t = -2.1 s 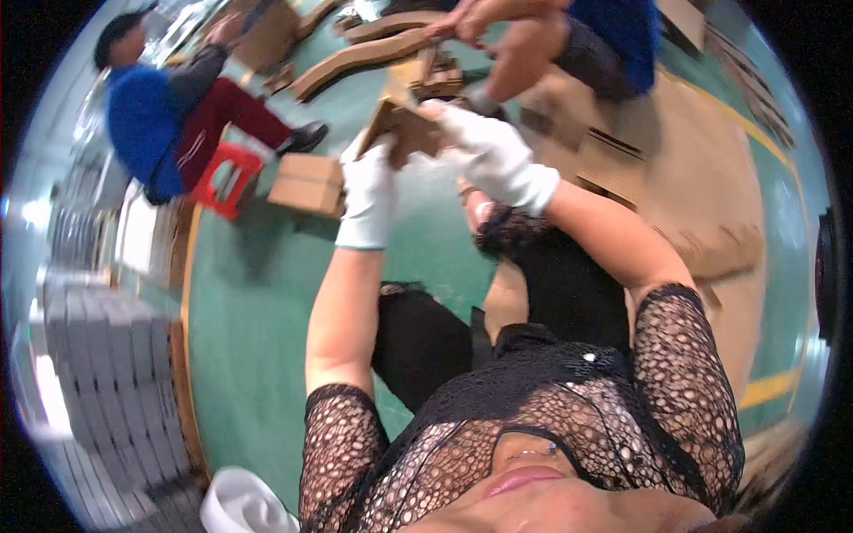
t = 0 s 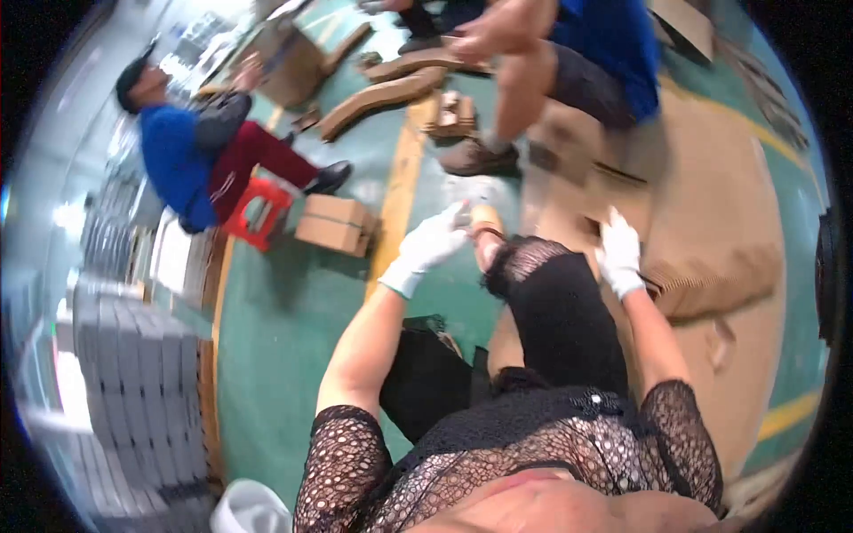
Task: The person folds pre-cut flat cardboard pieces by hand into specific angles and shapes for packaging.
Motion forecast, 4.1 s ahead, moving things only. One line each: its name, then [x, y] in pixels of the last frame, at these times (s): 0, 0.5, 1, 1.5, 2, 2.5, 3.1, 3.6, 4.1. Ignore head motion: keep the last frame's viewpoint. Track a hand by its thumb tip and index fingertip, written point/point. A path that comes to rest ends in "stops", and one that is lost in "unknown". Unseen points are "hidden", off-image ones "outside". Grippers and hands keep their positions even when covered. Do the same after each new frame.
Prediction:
brown cardboard corner piece: hidden [608, 195] [503, 192] [467, 180] [443, 168] [438, 170] [424, 181] [416, 185] [420, 187]
left hand: [468, 234]/[462, 200] [464, 222]/[462, 197] [457, 206]/[463, 186] [426, 209]/[434, 201] [415, 191]/[417, 178] [421, 190]/[424, 177] [419, 196]/[420, 188] [410, 197]/[406, 178] [413, 196]/[410, 180]
right hand: [604, 244]/[605, 222] [610, 231]/[612, 225] [513, 191]/[501, 184] [487, 159]/[485, 156] [454, 171]/[453, 171] [456, 177]/[446, 157] [442, 185]/[427, 160] [440, 197]/[417, 163] [457, 199]/[468, 194]

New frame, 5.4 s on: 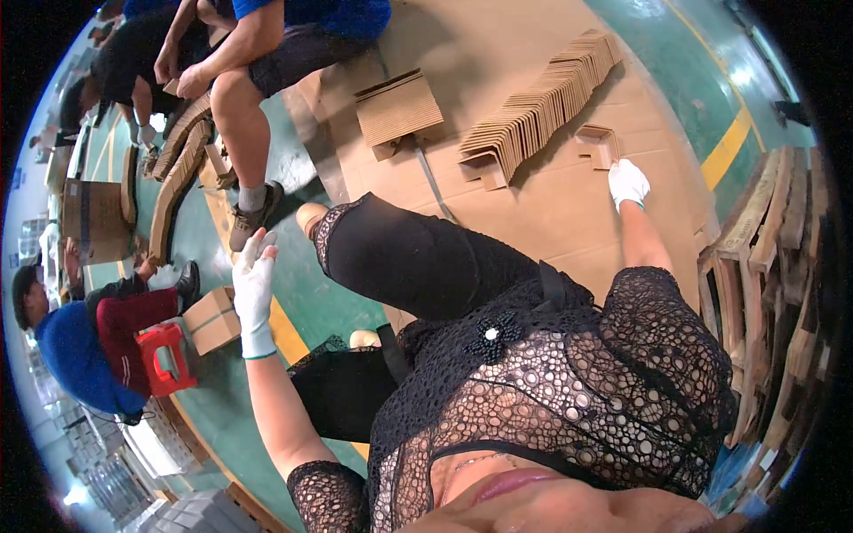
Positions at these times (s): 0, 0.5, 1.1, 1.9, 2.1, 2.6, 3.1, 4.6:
brown cardboard corner piece: hidden hidden [391, 121] [233, 222] [230, 228] [225, 235] [229, 221] [587, 161]
left hand: [271, 248]/[261, 230] [280, 245]/[273, 226] [278, 252]/[271, 232] [219, 260]/[222, 247] [219, 262]/[221, 249] [218, 257]/[216, 245] [220, 263]/[209, 243] [255, 232]/[251, 213]
right hand: [615, 161]/[620, 171] [448, 144]/[441, 130] [421, 134]/[414, 123] [230, 229]/[237, 219] [235, 233]/[224, 218] [233, 238]/[217, 227] [241, 224]/[214, 210] [605, 174]/[610, 183]

